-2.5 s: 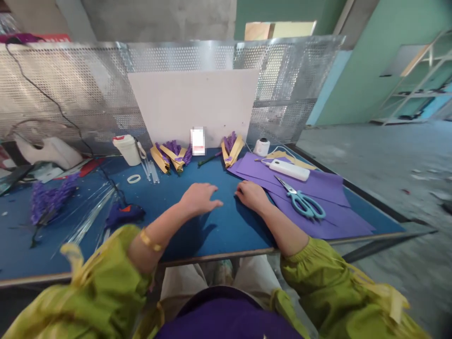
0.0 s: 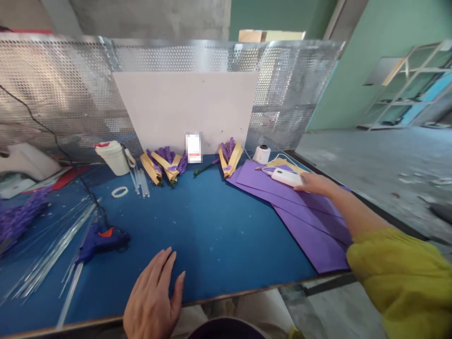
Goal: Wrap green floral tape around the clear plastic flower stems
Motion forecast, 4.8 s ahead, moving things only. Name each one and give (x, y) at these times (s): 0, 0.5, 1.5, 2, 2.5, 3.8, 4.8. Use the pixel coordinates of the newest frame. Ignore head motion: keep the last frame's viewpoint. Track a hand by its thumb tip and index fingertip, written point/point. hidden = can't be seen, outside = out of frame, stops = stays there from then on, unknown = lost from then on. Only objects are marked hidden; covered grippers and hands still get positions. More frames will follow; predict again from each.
white rectangular handheld device: (289, 178) (289, 177) (282, 168) (279, 164) (281, 164) (286, 171) (286, 171)
purple wrapping paper sheet: (290, 195) (290, 195) (290, 195) (290, 195) (290, 195) (292, 184) (256, 265)
left hand: (181, 275)/(177, 252) (181, 275)/(178, 251) (181, 272)/(180, 251) (180, 272)/(179, 251) (180, 275)/(178, 251) (180, 274)/(178, 253) (189, 243)/(195, 231)

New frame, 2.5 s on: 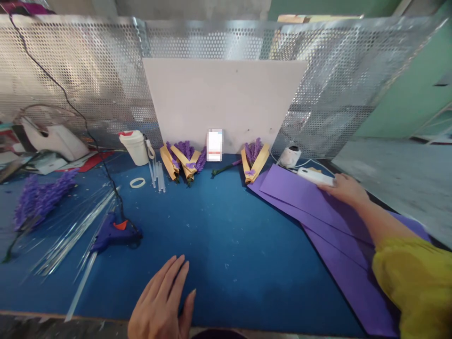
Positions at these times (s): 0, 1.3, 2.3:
white rectangular handheld device: (318, 178) (333, 191) (333, 191)
purple wrapping paper sheet: (318, 203) (329, 204) (282, 311)
left hand: (188, 291)/(189, 264) (188, 291)/(189, 266) (204, 264)/(211, 247)
right hand: (319, 183)/(333, 179) (343, 223)/(346, 214) unknown

